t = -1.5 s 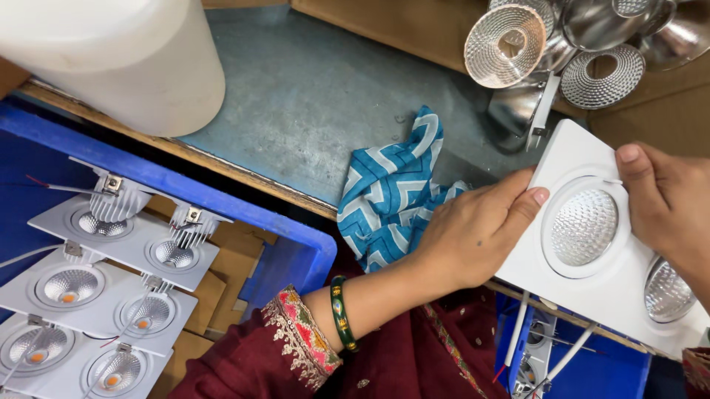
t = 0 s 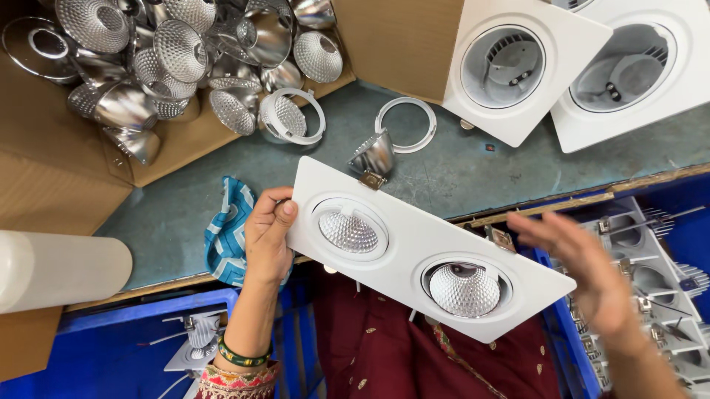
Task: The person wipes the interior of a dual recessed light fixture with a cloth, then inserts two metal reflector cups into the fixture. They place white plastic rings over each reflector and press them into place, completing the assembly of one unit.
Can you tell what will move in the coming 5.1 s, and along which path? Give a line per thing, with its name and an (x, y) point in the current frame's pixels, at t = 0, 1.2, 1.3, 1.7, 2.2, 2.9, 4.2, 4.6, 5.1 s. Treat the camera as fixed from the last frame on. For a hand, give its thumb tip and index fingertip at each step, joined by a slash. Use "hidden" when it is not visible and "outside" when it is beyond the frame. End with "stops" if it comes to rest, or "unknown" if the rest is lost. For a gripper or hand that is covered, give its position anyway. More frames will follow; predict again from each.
white dual recessed light fixture: (413, 255) (401, 235) (397, 230) (407, 226) (381, 206) (375, 198) (373, 199) (373, 198) (379, 190)
faceted metal reflector cup: (465, 288) (455, 265) (452, 259) (459, 257) (438, 251) (438, 232) (431, 227) (432, 227) (430, 210)
left hand: (291, 203)/(297, 192) (472, 135)/(431, 24) (499, 167)/(477, 55) (386, 119)/(322, 26) (418, 273)/(409, 225) (441, 272)/(435, 219) (436, 267)/(434, 211) (426, 265)/(433, 230) (370, 285)/(363, 243)
right hand: (610, 310)/(546, 211) (517, 225)/(491, 196) (517, 225)/(492, 196) (523, 217)/(496, 186) (499, 189)/(475, 165) (495, 189)/(473, 163) (494, 189)/(472, 164) (494, 189)/(472, 164) (499, 179)/(473, 157)

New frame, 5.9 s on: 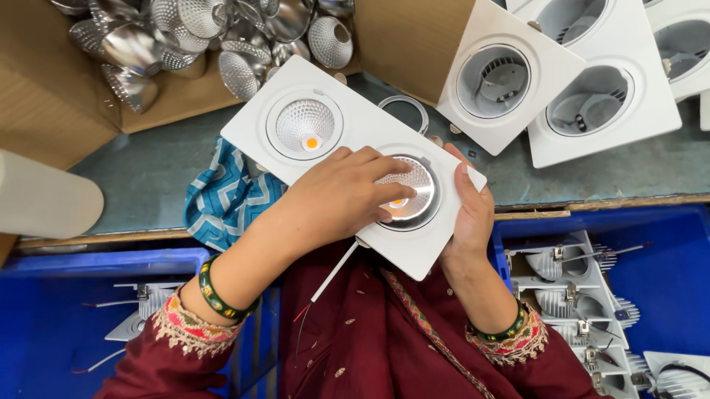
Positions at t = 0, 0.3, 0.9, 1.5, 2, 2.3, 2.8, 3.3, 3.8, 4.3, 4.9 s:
white dual recessed light fixture: (353, 162) (353, 160) (354, 160) (364, 156) (363, 159) (330, 157) (353, 155) (358, 162) (351, 168) (450, 240) (471, 194)
white plastic ring: (402, 117) (402, 117) (402, 117) (402, 117) (402, 117) (402, 117) (402, 117) (402, 117) (402, 117) (402, 117) (317, 133)
faceted metal reflector cup: (403, 188) (405, 185) (407, 187) (411, 184) (417, 189) (390, 190) (402, 184) (401, 188) (395, 197) (505, 282) (516, 238)
left hand: (385, 222)/(411, 194) (389, 219)/(411, 201) (395, 221)/(409, 208) (284, 274)/(284, 281) (338, 242)/(333, 239) (350, 231)/(344, 224) (357, 290)/(361, 266) (225, 300)/(234, 300) (162, 254)/(162, 250) (295, 134)/(297, 125) (325, 159)/(321, 139)
right hand: (464, 165)/(447, 147) (465, 166)/(447, 147) (466, 164)/(448, 145) (457, 166)/(435, 149) (468, 168)/(451, 151) (448, 161)/(430, 148) (460, 161)/(439, 142) (449, 176)/(419, 159) (456, 179)/(425, 160) (572, 239)/(532, 211) (593, 241)/(554, 209)

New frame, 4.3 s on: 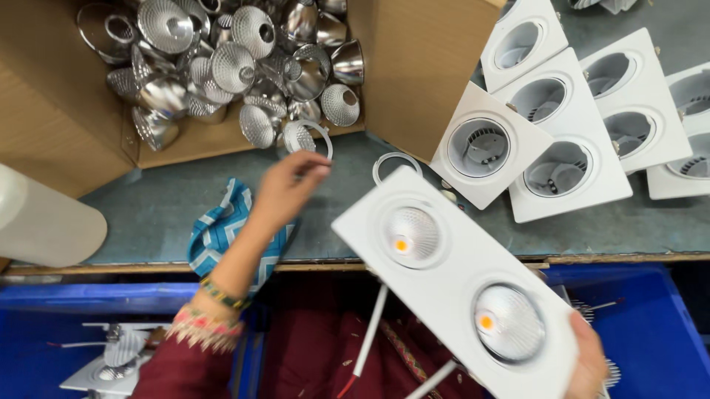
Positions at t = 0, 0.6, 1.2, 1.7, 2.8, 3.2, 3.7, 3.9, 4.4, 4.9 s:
white dual recessed light fixture: (457, 279) (477, 238) (438, 216) (448, 217) (444, 211) (435, 214) (442, 212) (435, 207) (417, 197) (412, 198)
white plastic ring: (397, 172) (335, 173) (320, 190) (320, 190) (320, 190) (320, 190) (320, 190) (321, 181) (282, 198) (277, 206)
faceted metal reflector cup: (509, 323) (519, 280) (471, 259) (481, 260) (477, 253) (469, 251) (476, 252) (470, 244) (449, 231) (445, 234)
faceted metal reflector cup: hidden (370, 245) hidden hidden (343, 309) (210, 196) (182, 174) (168, 173) stops
left hand: (323, 171)/(325, 163) (344, 196)/(342, 178) (361, 302)/(354, 277) (370, 298)/(362, 276) (343, 312)/(332, 298) (227, 221)/(187, 210) (226, 189)/(194, 175) (333, 221)/(326, 199) (254, 192)/(254, 180) (279, 246)/(280, 189)
right hand: (570, 283)/(532, 256) (589, 285)/(551, 256) (521, 261)/(489, 231) (525, 257)/(493, 230) (522, 259)/(489, 228) (521, 258)/(487, 228) (532, 258)/(498, 225) (535, 253)/(498, 220) (517, 237)/(478, 206) (511, 238)/(472, 206)

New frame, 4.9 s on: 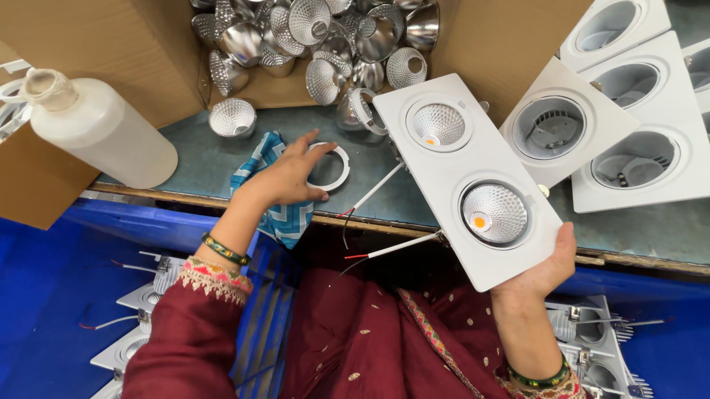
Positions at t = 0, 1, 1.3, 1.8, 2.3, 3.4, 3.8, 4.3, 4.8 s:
white plastic ring: (325, 166) (471, 221) (463, 220) stops
faceted metal reflector cup: (495, 213) (478, 222) (476, 220) (474, 218) (477, 219) (479, 223) stops
left hand: (325, 200)/(334, 145) (498, 266)/(490, 180) (494, 262)/(485, 180) (491, 262)/(481, 177) (493, 264)/(484, 180) (540, 221)/(512, 143) (554, 235)/(518, 156) (571, 229)/(528, 146) (521, 215)/(511, 137)
right hand: (570, 226)/(531, 188) (557, 240)/(516, 200) (560, 241)/(515, 197) (561, 240)/(513, 197) (560, 242)/(512, 197) (557, 244)/(513, 201) (550, 244)/(510, 205) (556, 243)/(518, 200) (564, 245)/(518, 201)

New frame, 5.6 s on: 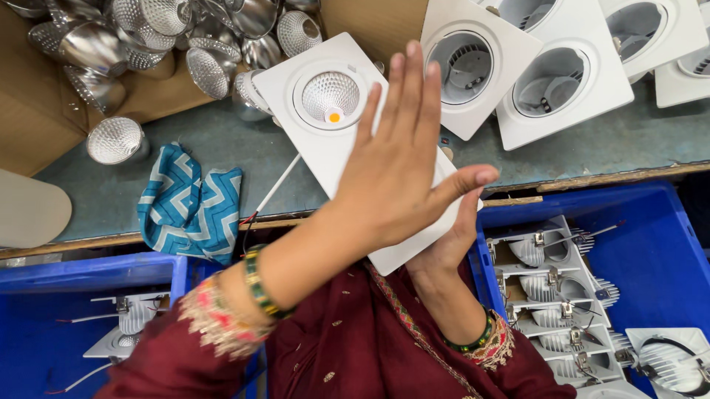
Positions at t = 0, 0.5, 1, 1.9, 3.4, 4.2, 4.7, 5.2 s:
white dual recessed light fixture: (365, 144) (363, 147) (347, 125) (345, 129) (339, 129) (337, 130) (336, 124) (334, 124)
white plastic ring: (402, 190) (403, 188) (390, 159) (381, 165) (376, 165) (375, 163) stops
faceted metal reflector cup: (403, 189) (404, 188) (390, 159) (378, 163) (378, 165) (379, 163) (379, 156) (375, 158)
left hand: (465, 189)/(414, 101) (438, 162)/(400, 84) (386, 132)/(369, 83) (336, 115)/(330, 62) (368, 142)/(360, 96) (359, 133)/(356, 95) (361, 134)/(358, 95) (353, 118)/(343, 73)
right hand: (481, 190)/(436, 155) (480, 179)/(434, 146) (463, 144)/(424, 120) (321, 163)/(329, 24) (373, 215)/(375, 162) (383, 219)/(380, 158) (378, 218)/(376, 157) (376, 212)/(377, 157)

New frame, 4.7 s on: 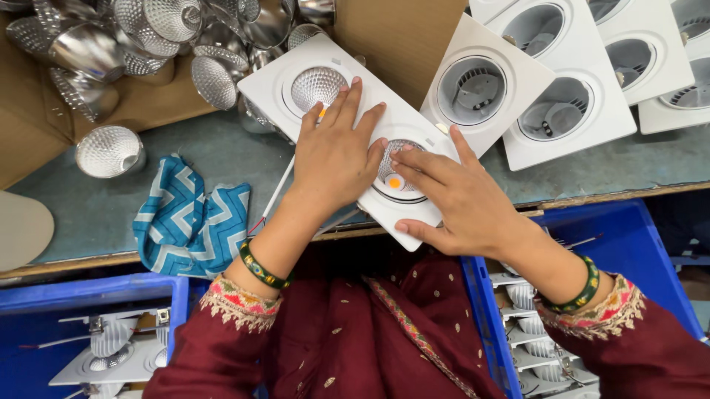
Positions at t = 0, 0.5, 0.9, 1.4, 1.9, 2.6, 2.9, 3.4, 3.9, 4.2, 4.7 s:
white dual recessed light fixture: (358, 135) (358, 136) (363, 137) (361, 136) (361, 136) (360, 138) (360, 138) (352, 146) (321, 197) (319, 196) (345, 164)
white plastic ring: (401, 168) (399, 171) (400, 172) (400, 172) (402, 170) (396, 175) (396, 176) (395, 178) (360, 229) (358, 229) (394, 181)
faceted metal reflector cup: (401, 168) (399, 170) (398, 169) (397, 169) (402, 170) (396, 173) (396, 175) (395, 178) (360, 229) (358, 229) (394, 181)
left hand: (381, 145)/(378, 107) (375, 130)/(367, 85) (323, 97)/(305, 53) (321, 102)/(305, 62) (323, 101)/(308, 62) (314, 106)/(305, 70) (318, 104)/(303, 64) (304, 114)/(298, 82) (280, 183)/(259, 150) (267, 190)/(249, 157) (248, 196)/(224, 170)
right hand: (402, 231)/(400, 170) (403, 225)/(402, 170) (348, 198)/(350, 96) (338, 187)/(357, 28) (369, 184)/(379, 56) (377, 202)/(384, 22) (363, 195)/(368, 103) (460, 188)/(440, 174) (403, 244)/(398, 209) (395, 249)/(400, 206) (425, 169)/(433, 146)

